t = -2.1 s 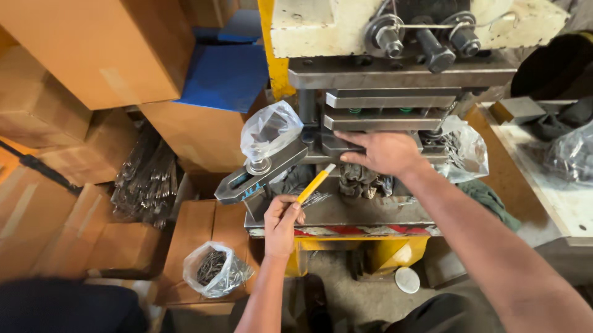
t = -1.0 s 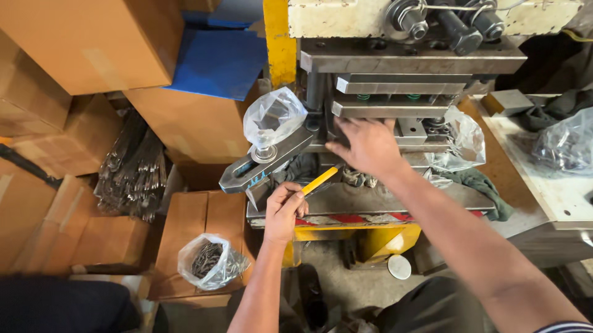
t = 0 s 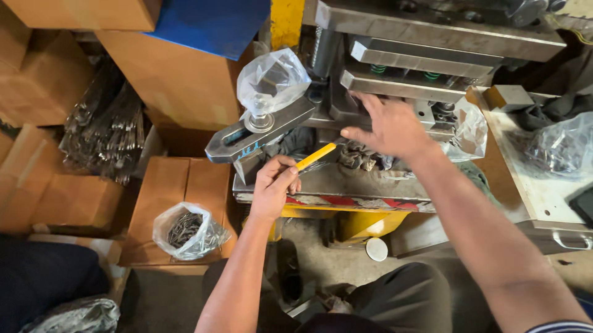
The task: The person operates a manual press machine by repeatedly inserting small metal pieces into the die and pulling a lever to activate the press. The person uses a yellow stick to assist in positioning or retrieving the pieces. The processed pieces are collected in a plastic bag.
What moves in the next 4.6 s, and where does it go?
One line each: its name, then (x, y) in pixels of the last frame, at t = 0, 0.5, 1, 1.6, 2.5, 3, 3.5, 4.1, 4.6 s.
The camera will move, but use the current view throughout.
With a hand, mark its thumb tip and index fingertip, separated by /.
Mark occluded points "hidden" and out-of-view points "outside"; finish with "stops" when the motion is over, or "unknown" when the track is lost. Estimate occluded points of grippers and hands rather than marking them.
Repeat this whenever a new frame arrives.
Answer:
small thin metal piece: hidden hidden hidden hidden hidden hidden (341, 154) (381, 182) hidden
left hand: (294, 170)/(294, 167) (293, 170)/(293, 166) (285, 164)/(285, 160) stops
right hand: (345, 134)/(356, 92) (348, 124)/(365, 81) (356, 118)/(364, 94) (304, 175)/(301, 161) (344, 166)/(346, 160) (342, 163)/(345, 161) (355, 160)/(357, 162) (384, 170)/(384, 164) (383, 196)/(386, 182)

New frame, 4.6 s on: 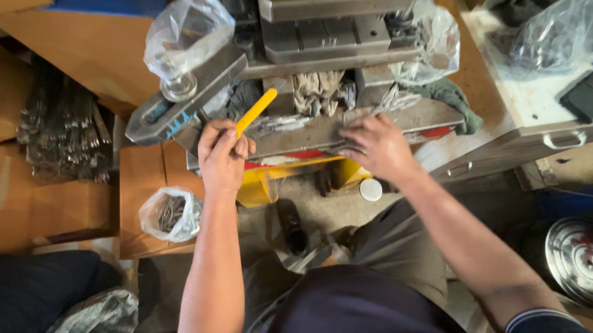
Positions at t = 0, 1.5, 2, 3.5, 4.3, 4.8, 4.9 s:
yellow stick: (256, 111) (260, 115) (258, 116) (265, 112) (263, 119) (261, 119) (261, 127)
left hand: (233, 135)/(232, 130) (243, 134)/(244, 133) (242, 135)/(242, 135) (242, 128)/(241, 124) (240, 135)/(239, 131) (236, 139)/(236, 135) (233, 140)/(233, 134)
right hand: (346, 151)/(346, 136) (293, 58)/(311, 10) (294, 50)/(307, 15) (335, 140)/(339, 127) (339, 140)/(347, 142) (342, 141)/(353, 150) (341, 142)/(357, 150)

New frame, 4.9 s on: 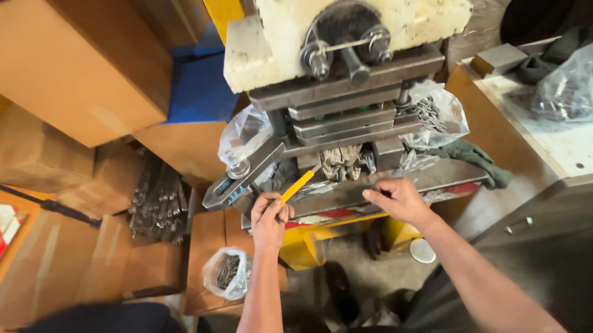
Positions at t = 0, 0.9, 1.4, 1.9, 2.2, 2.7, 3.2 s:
yellow stick: (297, 186) (298, 130) (295, 135) (303, 131) (307, 132) (307, 130) (295, 144)
left hand: (277, 198)/(276, 194) (282, 140)/(283, 137) (282, 148)/(279, 145) (291, 141)/(291, 138) (291, 142)/(290, 141) (295, 143)/(294, 142) (282, 162)/(281, 161)
right hand: (365, 192)/(383, 198) (362, 196)/(378, 200) (361, 196)/(374, 199) (359, 197)/(375, 200) (358, 197)/(371, 198) (357, 197)/(368, 198) (360, 194)/(369, 194)

